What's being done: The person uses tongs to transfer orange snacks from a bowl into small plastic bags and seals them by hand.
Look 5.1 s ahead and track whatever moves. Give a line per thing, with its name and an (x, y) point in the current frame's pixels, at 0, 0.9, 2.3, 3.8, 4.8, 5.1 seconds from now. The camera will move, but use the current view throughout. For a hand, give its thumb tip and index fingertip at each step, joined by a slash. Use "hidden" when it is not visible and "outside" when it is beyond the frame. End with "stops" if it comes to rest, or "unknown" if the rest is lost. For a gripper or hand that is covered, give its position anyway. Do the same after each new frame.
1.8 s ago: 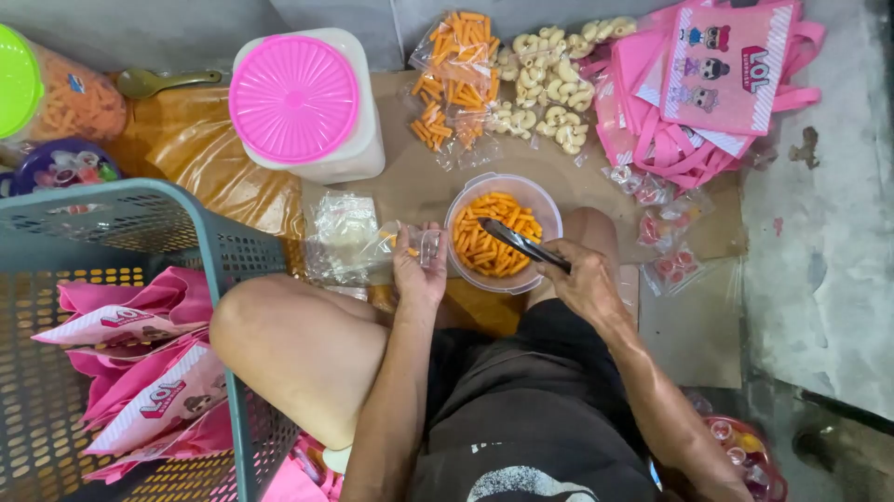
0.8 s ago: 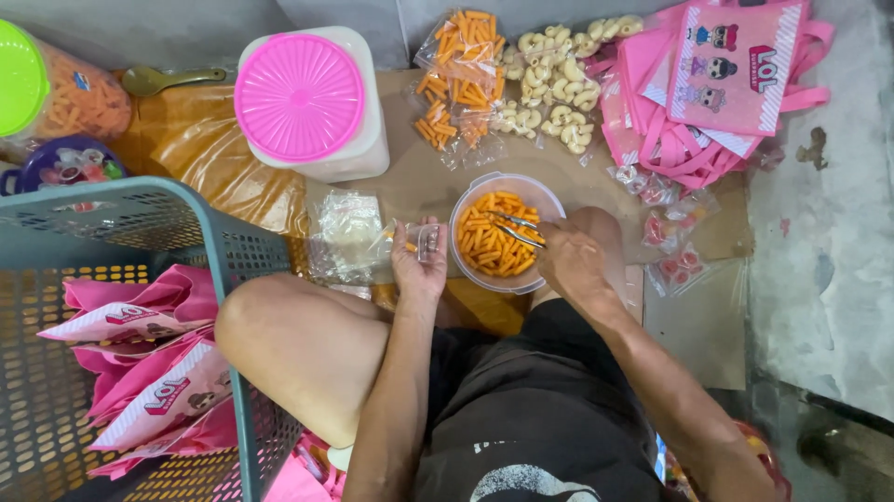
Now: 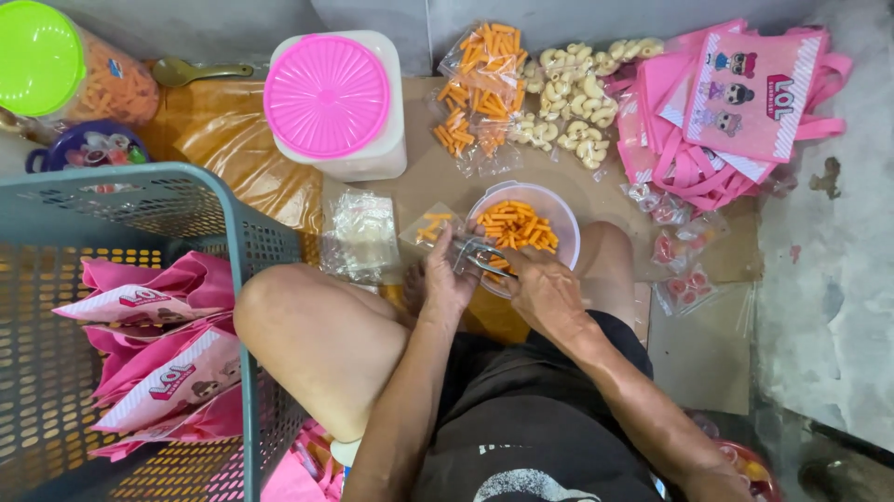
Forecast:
metal tongs: (492, 261) (544, 237) (530, 253) (497, 256) (541, 262) (533, 262)
small plastic bag of orange snacks: (441, 233) (420, 244) (424, 241) (432, 228) (427, 239) (426, 239)
left hand: (448, 222)/(460, 228) (418, 225)/(431, 228) (428, 227)/(438, 227) (450, 219)/(460, 218) (433, 223)/(441, 229) (432, 222)/(440, 227)
right hand: (501, 283)/(502, 255) (562, 245)/(561, 242) (543, 258)/(541, 252) (526, 273)/(514, 251) (558, 267)/(559, 269) (552, 262)/(554, 269)

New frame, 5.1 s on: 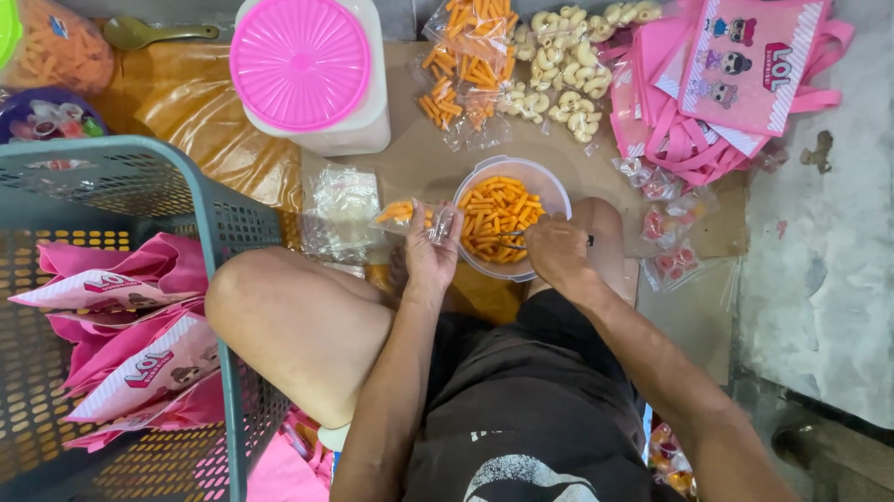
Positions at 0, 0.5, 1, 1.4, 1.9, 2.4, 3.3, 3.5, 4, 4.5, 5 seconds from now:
metal tongs: (522, 240) (527, 242) (529, 229) (513, 230) (526, 230) (495, 242) (515, 234) (505, 234) (510, 238) (523, 236) (485, 228)
right hand: (542, 240)/(544, 246) (557, 258)/(542, 243) (556, 249)/(547, 233) (527, 237)/(530, 228) (547, 246)/(544, 231) (514, 270)/(508, 232) (536, 241)/(529, 237) (517, 242)/(513, 237) (520, 244)/(521, 237) (552, 244)/(542, 241) (523, 242)/(509, 235)

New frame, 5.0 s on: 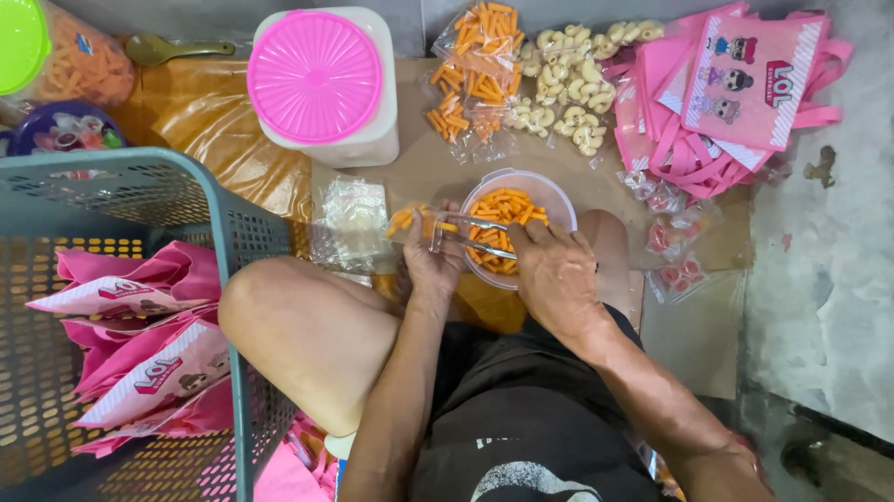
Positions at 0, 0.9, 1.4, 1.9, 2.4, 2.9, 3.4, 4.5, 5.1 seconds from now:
metal tongs: (492, 238) (526, 233) (515, 231) (516, 230) (511, 245) (493, 242) (524, 256) (483, 243) (525, 247)
right hand: (529, 252)/(516, 246) (554, 259)/(546, 238) (534, 235)/(532, 238) (529, 235)/(531, 235) (533, 266)/(537, 252) (519, 251)/(507, 243) (541, 260)/(539, 259) (511, 257)/(500, 244) (547, 253)/(543, 251)

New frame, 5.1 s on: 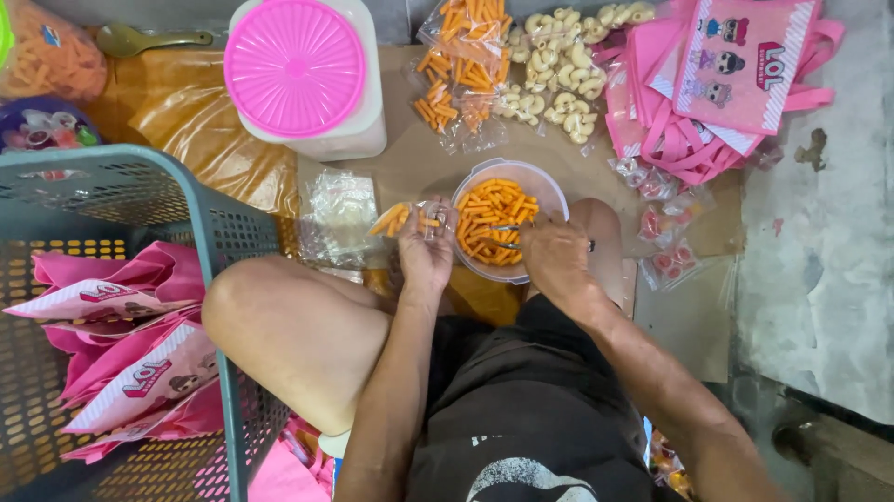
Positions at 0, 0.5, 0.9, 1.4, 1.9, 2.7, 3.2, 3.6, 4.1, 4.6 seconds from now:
metal tongs: (517, 237) (503, 241) (500, 237) (490, 233) (519, 231) (512, 230) (482, 228) (480, 236) (514, 241) (519, 211)
small plastic bag of orange snacks: (408, 220) (406, 220) (411, 220) (418, 218) (413, 220) (410, 221) (419, 217) (418, 218) (420, 215) (454, 211)
left hand: (413, 204)/(424, 204) (413, 206)/(424, 206) (416, 202)/(424, 210) (417, 201)/(439, 198) (422, 208)/(438, 200) (419, 209)/(428, 205) (423, 202)/(439, 204) (428, 205)/(446, 203) (424, 205)/(445, 200) (456, 210)/(478, 196)
right hand: (539, 243)/(535, 241) (517, 246)/(516, 244) (532, 248)/(521, 240) (523, 253)/(509, 236) (540, 230)/(533, 231) (533, 234)/(529, 231) (506, 238)/(492, 226) (509, 259)/(499, 239) (505, 265)/(532, 228) (503, 227)/(511, 221)

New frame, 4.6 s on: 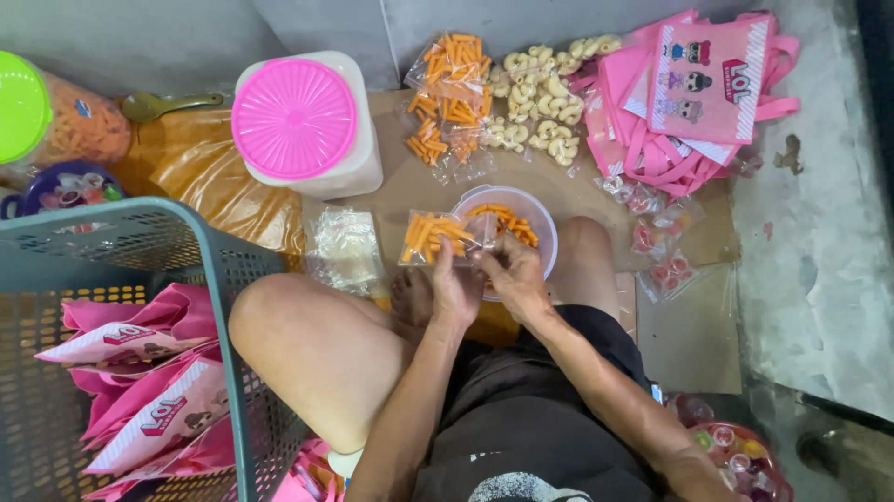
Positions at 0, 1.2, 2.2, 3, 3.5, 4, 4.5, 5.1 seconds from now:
small plastic bag of orange snacks: (441, 237) (489, 272) (487, 273) (489, 272) (486, 275) (490, 269) (492, 267) (486, 275)
left hand: (442, 235)/(464, 221) (488, 255)/(480, 237) (498, 259)/(488, 232) (494, 258)/(479, 227) (502, 259)/(485, 230) (491, 256)/(473, 223) (479, 255)/(465, 229) (481, 257)/(478, 244)
right hand: (488, 249)/(495, 242) (520, 250)/(530, 239) (504, 256)/(522, 241) (512, 252)/(529, 242) (507, 258)/(522, 249) (519, 249)/(536, 245) (534, 245)/(551, 242) (508, 273)/(506, 271)

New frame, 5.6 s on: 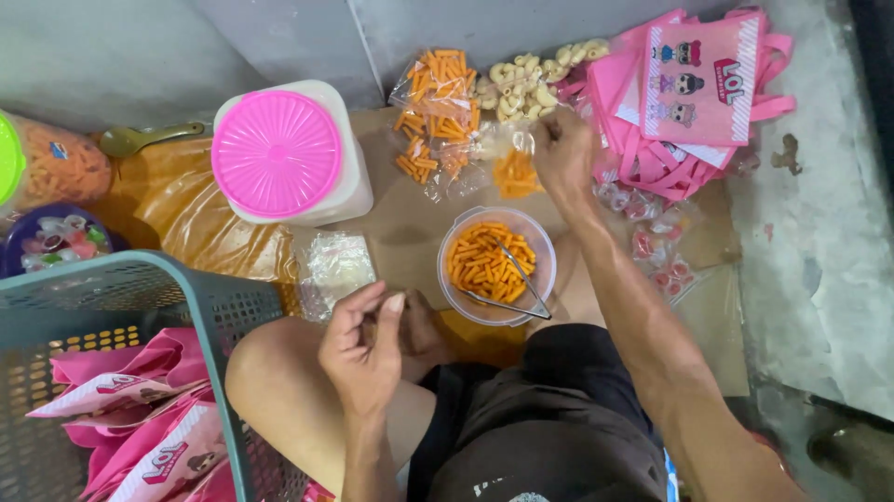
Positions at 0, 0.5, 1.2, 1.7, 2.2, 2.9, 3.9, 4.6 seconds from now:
metal tongs: (514, 289) (514, 289) (514, 289) (514, 289) (514, 289) (514, 289) (515, 282) (537, 308)
small plastic bag of orange snacks: (514, 165) (509, 77) (488, 75) stops
empty clear plastic bag: hidden hidden hidden hidden (346, 269) (332, 271) (421, 255) (414, 251)
left hand: (399, 302)/(382, 284) (196, 325)/(199, 302) (348, 279)/(344, 275) (321, 297)/(322, 292) (338, 294)/(334, 299) (285, 260)/(288, 262) (446, 259)/(438, 264) (449, 265)/(435, 270)
right hand: (548, 128)/(543, 136) (537, 46)/(526, 41) (580, 202)/(584, 189) (605, 245)/(605, 239) (419, 293)/(401, 281) (383, 209)/(337, 225) (510, 308)/(524, 287) (553, 333)/(551, 312)

